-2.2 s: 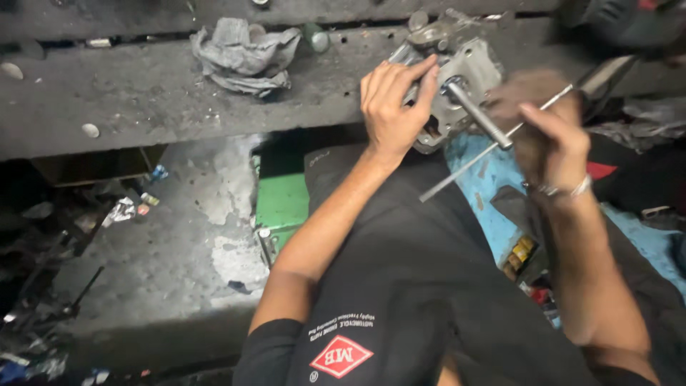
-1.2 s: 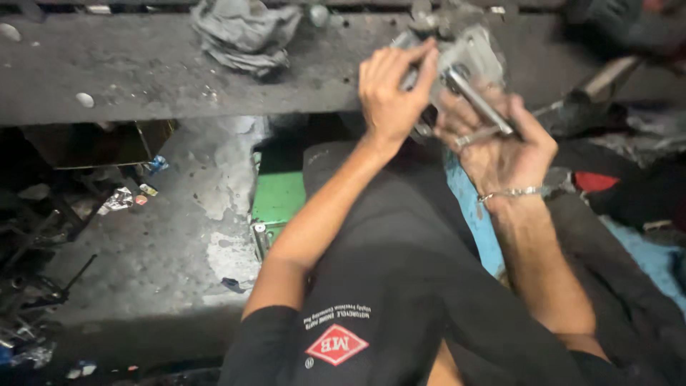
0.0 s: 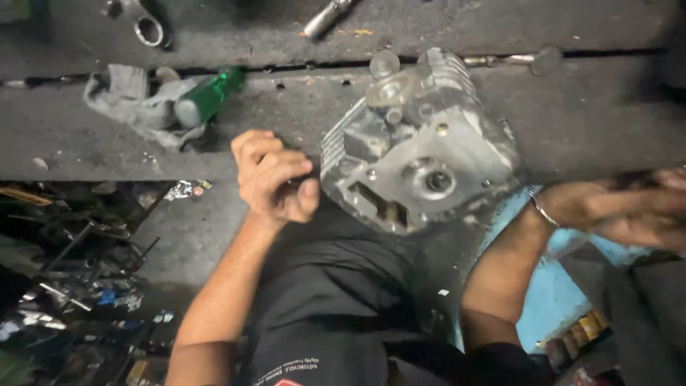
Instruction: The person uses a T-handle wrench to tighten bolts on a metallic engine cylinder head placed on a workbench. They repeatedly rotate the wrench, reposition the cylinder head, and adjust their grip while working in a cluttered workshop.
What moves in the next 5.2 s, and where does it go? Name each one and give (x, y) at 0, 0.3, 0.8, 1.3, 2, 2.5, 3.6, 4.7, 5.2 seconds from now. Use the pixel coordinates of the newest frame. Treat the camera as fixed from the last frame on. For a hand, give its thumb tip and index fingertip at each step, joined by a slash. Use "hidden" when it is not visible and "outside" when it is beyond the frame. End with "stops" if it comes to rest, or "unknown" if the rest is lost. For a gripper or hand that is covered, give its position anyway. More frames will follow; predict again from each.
metal engine cylinder head: (420, 148) (420, 148) (420, 148) (420, 148) (440, 154) (443, 147) stops
steel T-handle wrench: (609, 290) (619, 297) (622, 310) (538, 252) (499, 239) (505, 213) (527, 214) (509, 193) (465, 232)
left hand: (316, 177)/(303, 164) (306, 206)/(278, 194) (302, 215)/(274, 202) (324, 163)/(306, 157) (388, 139)/(380, 129) (415, 134)/(400, 128) (407, 136)/(399, 122) (422, 139)/(412, 124) (415, 129)/(407, 116)
right hand: (671, 201)/outside (650, 252)/(659, 255) (648, 250)/(658, 257) (531, 234)/(556, 227) (510, 248)/(486, 182) (494, 203)/(501, 175) (498, 218)/(505, 168) (482, 212)/(514, 184) (497, 294)/(488, 200)

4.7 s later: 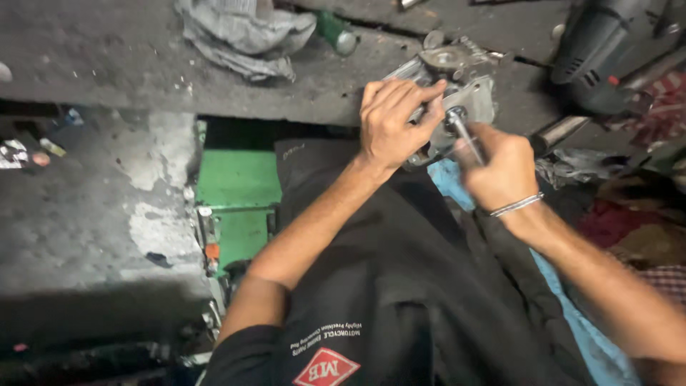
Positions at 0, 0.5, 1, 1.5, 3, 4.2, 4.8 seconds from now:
metal engine cylinder head: (445, 102) (444, 106) (443, 107) (444, 106) (448, 103) (441, 110) (432, 109)
steel T-handle wrench: (469, 142) (483, 161) (467, 142) (480, 158) (477, 153) (480, 159) (561, 194)
left hand: (439, 97)/(441, 85) (434, 90)/(436, 79) (438, 94)/(437, 87) (432, 90)/(431, 81) (438, 95)/(442, 87) (428, 87)/(430, 77) (360, 74)/(359, 60)
right hand: (455, 153)/(469, 137) (482, 193)/(506, 129) (450, 154)/(461, 133) (478, 172)/(485, 124) (462, 142)/(461, 126) (508, 160)/(465, 135) (550, 176)/(552, 164)

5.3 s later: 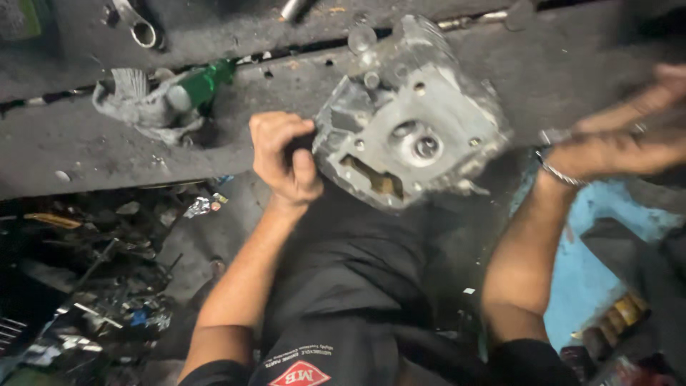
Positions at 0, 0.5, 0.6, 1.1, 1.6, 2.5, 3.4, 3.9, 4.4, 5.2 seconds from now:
metal engine cylinder head: (409, 123) (409, 123) (409, 123) (409, 123) (409, 123) (414, 115) (448, 114) (454, 113) (455, 115) (443, 127)
small engine valve: hidden hidden hidden hidden outside outside outside hidden (674, 46) (548, 128)
left hand: (307, 150)/(303, 125) (266, 213)/(274, 175) (264, 216)/(276, 178) (293, 189)/(297, 156) (332, 128)/(317, 107) (334, 104)/(324, 83) (477, 203)/(445, 143) (434, 169)/(358, 105) (446, 163)/(432, 125) (464, 202)/(404, 174)
right hand: (655, 104)/(668, 93) (649, 217)/(647, 228) (647, 219)/(647, 230) (666, 130)/outside outside outside outside outside (629, 108)/outside (506, 121)/(603, 31)

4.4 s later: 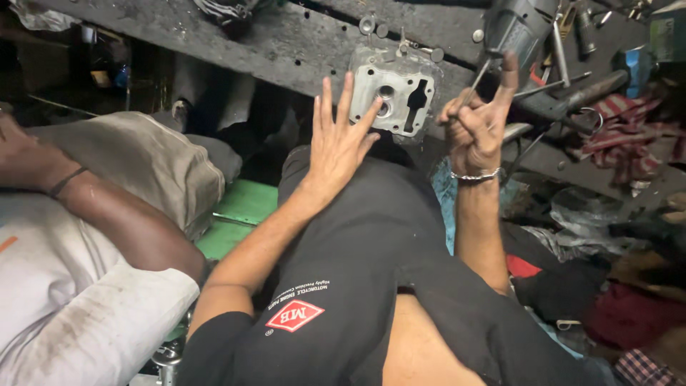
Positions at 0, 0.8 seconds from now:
small engine valve: (478, 78) (436, 84)
left hand: (375, 139)/(380, 101) (379, 161)/(350, 133)
right hand: (463, 110)/(513, 56) (418, 99)/(460, 67)

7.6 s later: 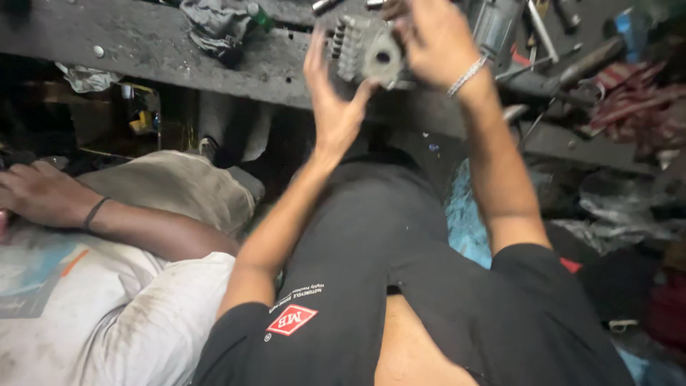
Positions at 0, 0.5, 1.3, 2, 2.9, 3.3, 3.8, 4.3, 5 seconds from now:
metal engine cylinder head: (372, 51) (357, 104) (360, 106) (376, 91) (409, 75) (402, 98) (401, 102) (402, 100) (399, 84)
steel T-handle wrench: (542, 34) (542, 34) (542, 34) (542, 34) (646, 1) (487, 108) (424, 128) (424, 114) (442, 117)
left hand: (376, 76)/(323, 33) (325, 127)/(334, 120) (345, 135)/(306, 104) (335, 100)/(350, 43) (427, 128)/(378, 64) (399, 142)/(380, 79) (376, 73)/(378, 63) (383, 74)/(381, 66) (390, 77)/(387, 67)
right hand: (402, 28)/(397, 15) (355, 140)/(350, 114) (523, 3)/outside outside (645, 48)/(660, 37) (491, 120)/(494, 90) (424, 140)/(419, 111) (423, 127)/(416, 114) (441, 91)/(430, 101)

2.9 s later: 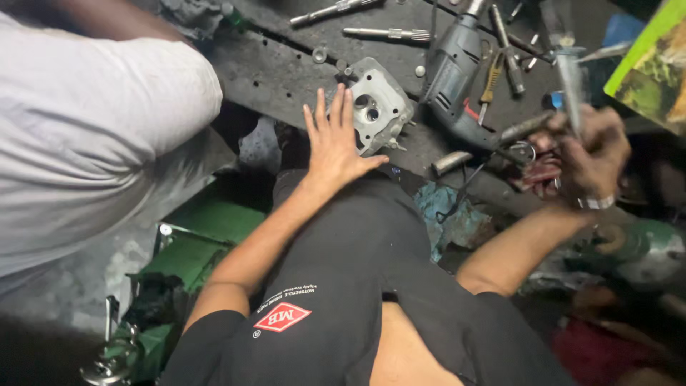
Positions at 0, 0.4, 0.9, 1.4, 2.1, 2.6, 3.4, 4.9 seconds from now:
metal engine cylinder head: (372, 107) (363, 127) (361, 130) (361, 129) (359, 114) (365, 125) (360, 119) (361, 126)
steel T-handle wrench: (571, 91) (435, 154) (377, 160) (379, 147) (394, 154) (395, 157) (386, 157) (370, 143)
left hand: (382, 160)/(345, 91) (353, 168)/(344, 105) (341, 99)/(345, 90) (348, 101)/(347, 93) (353, 106)/(351, 96) (357, 105)/(356, 98) (357, 113)/(355, 105) (356, 111)/(353, 106)
right hand: (565, 130)/(578, 123) (437, 164)/(442, 139) (375, 171)/(374, 143) (377, 158)/(372, 145) (398, 129)/(387, 135) (432, 137)/(440, 130) (375, 169)/(388, 162) (377, 162)/(374, 121)

